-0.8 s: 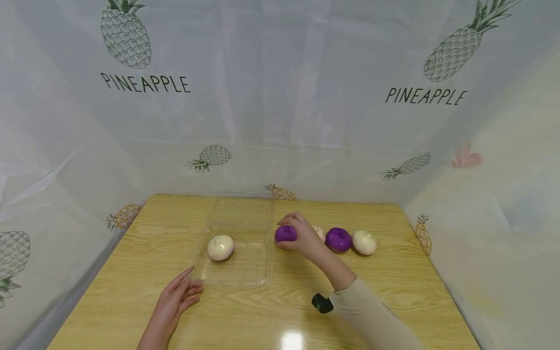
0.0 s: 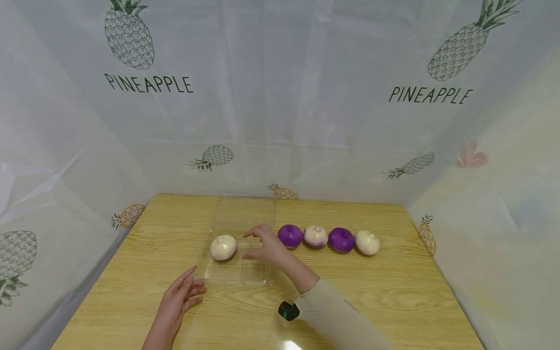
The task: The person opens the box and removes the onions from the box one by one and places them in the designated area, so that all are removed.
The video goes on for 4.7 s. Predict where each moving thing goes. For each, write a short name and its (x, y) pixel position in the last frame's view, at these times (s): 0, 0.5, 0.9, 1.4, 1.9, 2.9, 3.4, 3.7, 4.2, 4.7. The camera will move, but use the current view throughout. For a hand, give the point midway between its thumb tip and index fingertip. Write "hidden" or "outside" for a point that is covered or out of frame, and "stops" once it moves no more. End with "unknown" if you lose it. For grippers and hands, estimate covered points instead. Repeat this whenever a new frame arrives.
white and purple onion: (223, 247) (223, 247) (223, 248) (222, 248) (221, 251) (221, 257) (229, 261) (236, 264) (248, 268) (253, 270)
right hand: (242, 250) (224, 255) (216, 255) (212, 260) (214, 262) (216, 263) (225, 268) (232, 269) (246, 273) (251, 276)

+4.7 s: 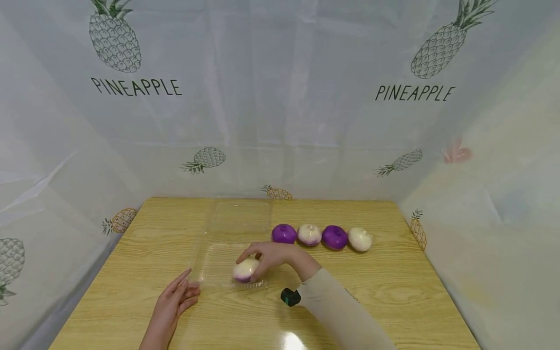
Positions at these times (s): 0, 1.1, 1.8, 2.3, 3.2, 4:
white and purple onion: (247, 270) (283, 261) (315, 263) (333, 261) (362, 255) (381, 246)
right hand: (244, 276) (281, 260) (314, 260) (333, 256) (366, 247) (388, 242)

